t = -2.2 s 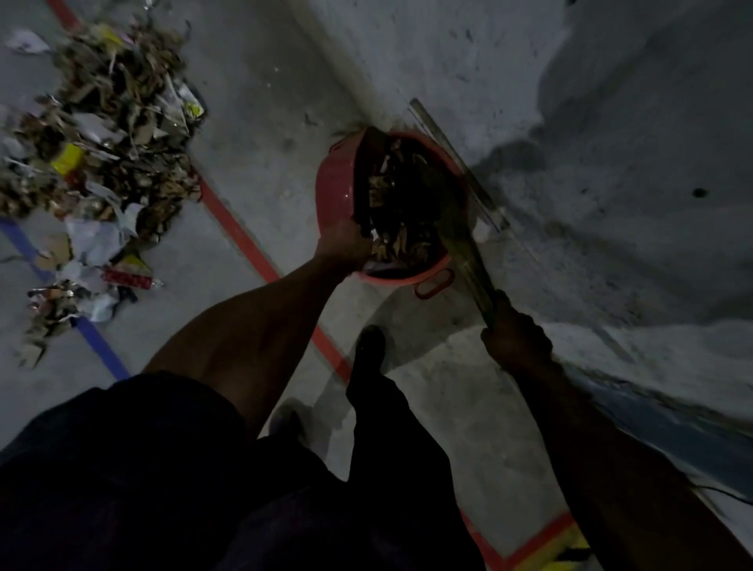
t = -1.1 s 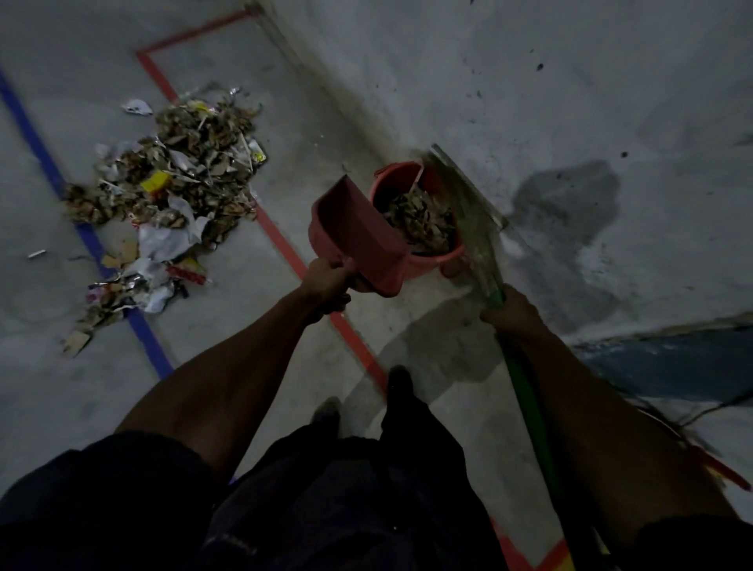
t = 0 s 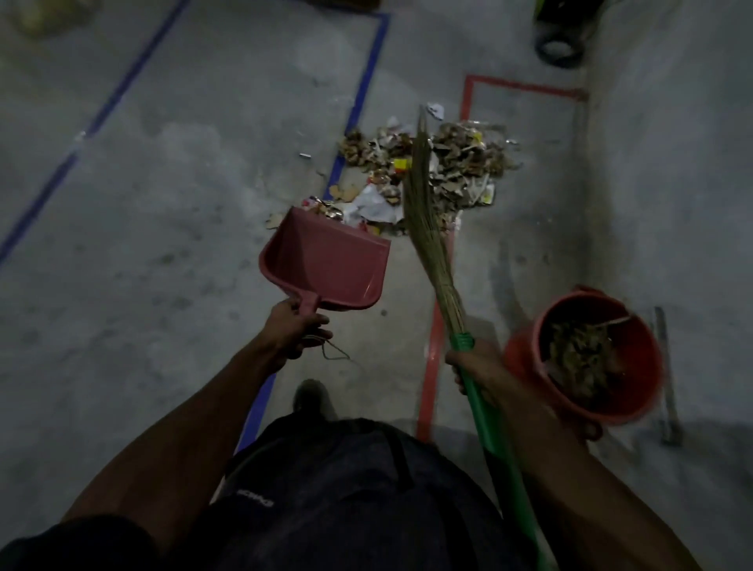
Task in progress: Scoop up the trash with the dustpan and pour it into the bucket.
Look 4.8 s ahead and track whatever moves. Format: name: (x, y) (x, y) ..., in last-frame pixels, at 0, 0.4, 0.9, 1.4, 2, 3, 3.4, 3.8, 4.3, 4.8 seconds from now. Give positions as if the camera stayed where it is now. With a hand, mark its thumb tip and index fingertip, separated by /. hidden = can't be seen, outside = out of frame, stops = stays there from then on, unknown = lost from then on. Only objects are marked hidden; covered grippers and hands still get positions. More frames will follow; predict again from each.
red plastic dustpan: (325, 261) (214, 207) (188, 142) (189, 141) (236, 188) (297, 205) (315, 234) (333, 221) (349, 203) (348, 209)
grass broom with green handle: (461, 338) (367, 258) (319, 163) (284, 165) (310, 225) (365, 212) (375, 229) (387, 225) (424, 174) (417, 195)
left hand: (324, 320)/(319, 311) (217, 260)/(215, 254) (194, 182)/(190, 182) (192, 159)/(187, 168) (236, 202)/(232, 209) (294, 214)/(292, 221) (301, 246)/(302, 247) (325, 236)/(322, 235) (345, 214)/(342, 214) (343, 219)/(338, 220)
right hand: (447, 361)/(453, 356) (355, 275)/(363, 272) (309, 174)/(321, 178) (274, 169)/(289, 172) (303, 226)/(310, 234) (356, 215)/(363, 219) (370, 234)/(374, 231) (381, 230)/(386, 227) (417, 176)/(428, 174) (415, 199)/(420, 198)

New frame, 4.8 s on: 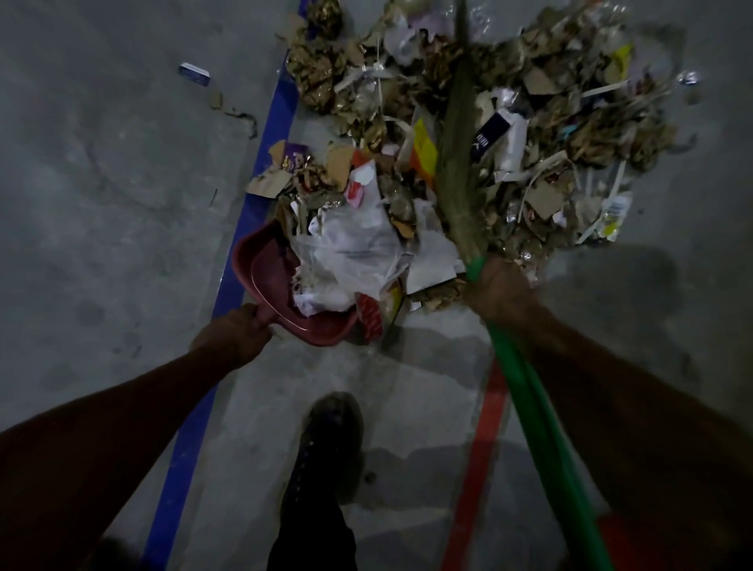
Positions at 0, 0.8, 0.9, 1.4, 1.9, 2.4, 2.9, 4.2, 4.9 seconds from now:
red plastic dustpan: (291, 283) (289, 276) (281, 272) (265, 277) (249, 270) (236, 287) hidden hidden hidden
grass broom with green handle: (478, 270) (469, 282) (454, 293) (459, 274) (386, 350) (442, 448) hidden hidden hidden
white plastic bag: (355, 239) (340, 260) (332, 268) (329, 279) (308, 309) (322, 351) hidden hidden hidden
pile of cardboard scraps and wrappers: (482, 147) (465, 146) (464, 148) (443, 162) (417, 189) (502, 179) stops
left hand: (273, 325)/(263, 312) (282, 318)/(274, 308) (284, 315)/(274, 306) (258, 329)/(248, 312) (262, 325)/(256, 323) (254, 384)/(243, 362) unknown
right hand: (470, 285)/(482, 275) (463, 297)/(477, 288) (450, 304)/(468, 294) (451, 294)/(465, 293) (376, 364)/(393, 351) (417, 475)/(448, 448) unknown

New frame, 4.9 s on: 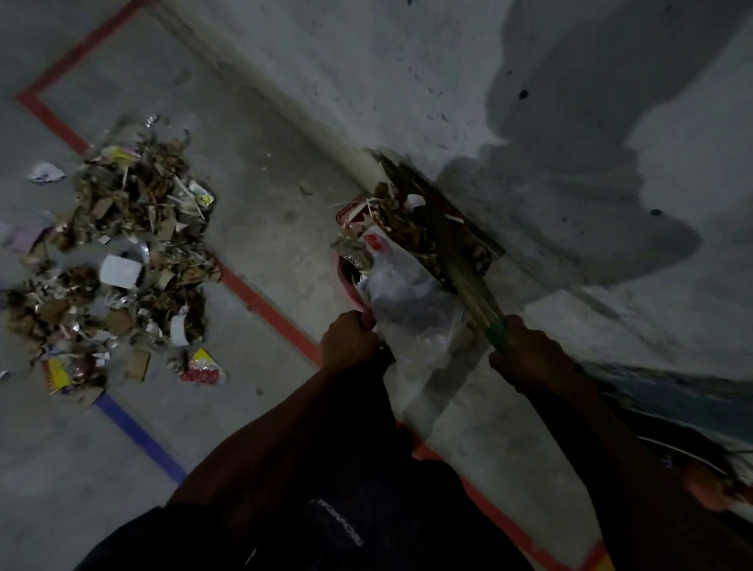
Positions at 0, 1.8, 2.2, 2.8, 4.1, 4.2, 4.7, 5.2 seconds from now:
red plastic dustpan: (352, 280) hidden (370, 294) (387, 292) (389, 270) (390, 285) (371, 304) (303, 308)
grass broom with green handle: (494, 330) (465, 354) (492, 392) (483, 384) (482, 394) (490, 421) (513, 453) (440, 380)
white plastic bag: (408, 300) hidden (406, 231) stops
right hand: (487, 352)/(505, 322) (463, 377)/(481, 352) (493, 419)/(509, 380) (484, 407)/(492, 377) (484, 420)/(491, 387) (495, 450)/(499, 411) (502, 473)/(505, 448) (425, 398)/(432, 392)

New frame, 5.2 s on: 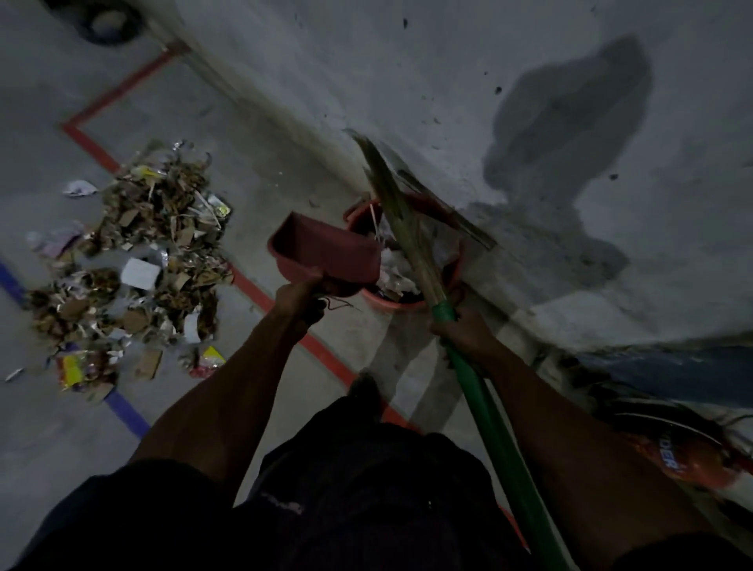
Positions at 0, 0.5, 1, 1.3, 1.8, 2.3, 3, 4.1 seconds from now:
red plastic dustpan: (325, 253) (259, 266) (185, 342) (139, 449) (134, 520) (187, 484) (158, 464) (113, 390)
grass broom with green handle: (442, 313) (393, 264) (314, 267) (259, 307) (236, 383) (289, 369) (233, 349) (156, 281)
left hand: (323, 279)/(326, 291) (270, 319)/(272, 317) (215, 365)/(232, 367) (199, 453)/(210, 440) (188, 498)/(189, 507) (230, 481)/(229, 482) (207, 461)/(207, 464) (158, 379)/(161, 383)
right hand: (430, 328)/(436, 325) (382, 281)/(390, 278) (323, 288)/(325, 279) (276, 324)/(278, 313) (246, 400)/(244, 379) (291, 373)/(295, 361) (237, 356)/(238, 345) (160, 284)/(166, 284)

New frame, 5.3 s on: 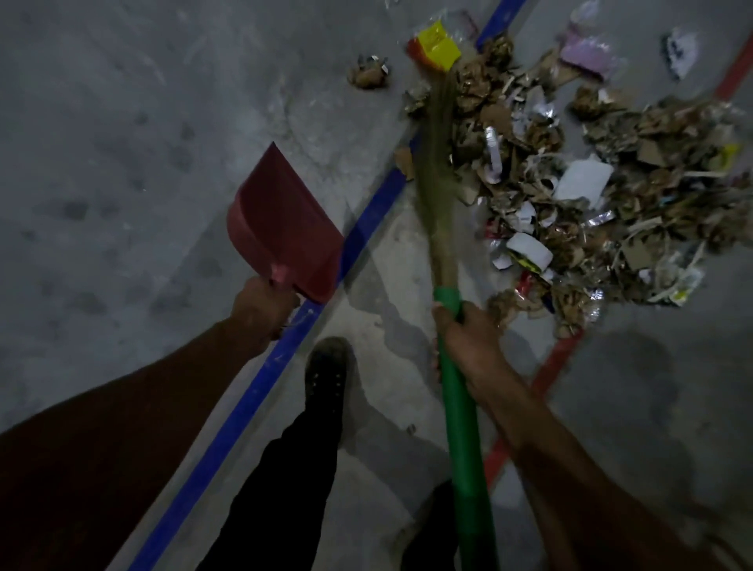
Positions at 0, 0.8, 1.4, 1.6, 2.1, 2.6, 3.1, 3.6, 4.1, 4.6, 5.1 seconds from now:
red plastic dustpan: (286, 224) (241, 187) (227, 152) (234, 156) (278, 140) (357, 165) (451, 230) (528, 373) (490, 398) (551, 318) (563, 293)
grass broom with green handle: (446, 300) (427, 258) (356, 163) (411, 168) (496, 233) (552, 299) (605, 345) (708, 386) (635, 392) (715, 314) (664, 314)
pile of cardboard scraps and wrappers: (582, 188) (582, 188) (582, 188) (582, 188) (582, 188) (582, 188) (582, 188) (582, 188) (582, 188) (582, 188) (606, 201)
left hand: (294, 297)/(291, 299) (256, 271)/(254, 271) (246, 230)/(243, 228) (251, 233)/(248, 233) (284, 227)/(282, 225) (348, 252)/(346, 251) (430, 306)/(421, 304) (510, 427)/(511, 443) (477, 445)/(473, 459) (539, 358)/(538, 368) (552, 329)/(548, 342)
right hand: (436, 304)/(436, 316) (415, 263)/(412, 275) (342, 170)/(351, 180) (400, 170)/(393, 180) (478, 293)/(461, 309) (532, 369)/(548, 366) (599, 378)/(602, 381) (706, 427)/(709, 422) (623, 397)/(626, 398) (701, 309)/(713, 285) (659, 320)/(667, 301)

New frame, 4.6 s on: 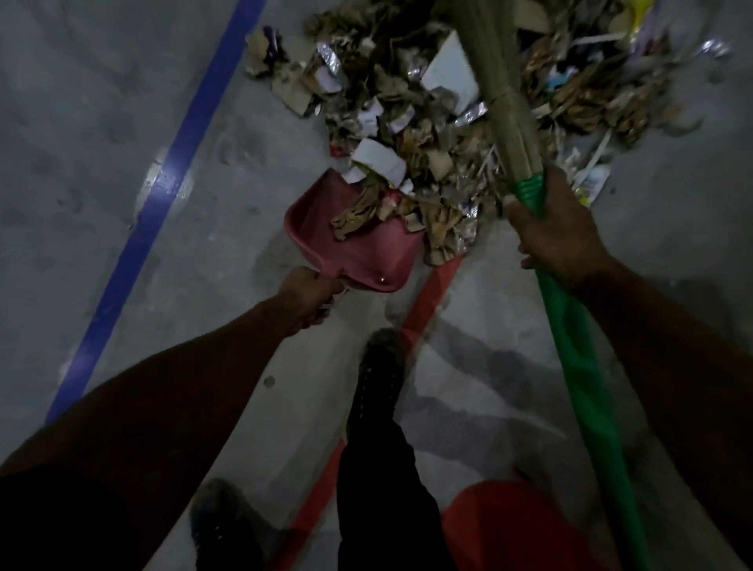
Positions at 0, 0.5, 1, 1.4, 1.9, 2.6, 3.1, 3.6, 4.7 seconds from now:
red plastic dustpan: (354, 233) (376, 201) (383, 188) (395, 171) (393, 171) (359, 181) (362, 177) (365, 201) hidden
grass broom with green handle: (531, 200) (498, 215) (627, 154) (600, 184) (605, 59) (577, 144) (481, 226) (481, 307) hidden
pile of cardboard scraps and wrappers: (453, 106) (499, 80) (492, 59) (513, 21) (475, 62) (451, 85) (418, 97) (464, 84) hidden
left hand: (344, 285)/(337, 296) (365, 248)/(358, 264) (368, 235)/(346, 239) (381, 213)/(363, 222) (377, 216)/(366, 230) (345, 230)/(326, 230) (342, 221)/(332, 212) (334, 261)/(323, 264) unknown
right hand: (507, 193)/(532, 162) (487, 223)/(506, 199) (609, 166)/(623, 144) (585, 197)/(613, 142) (605, 90)/(610, 70) (557, 175)/(567, 129) (472, 241)/(474, 198) (473, 324)/(486, 263) unknown

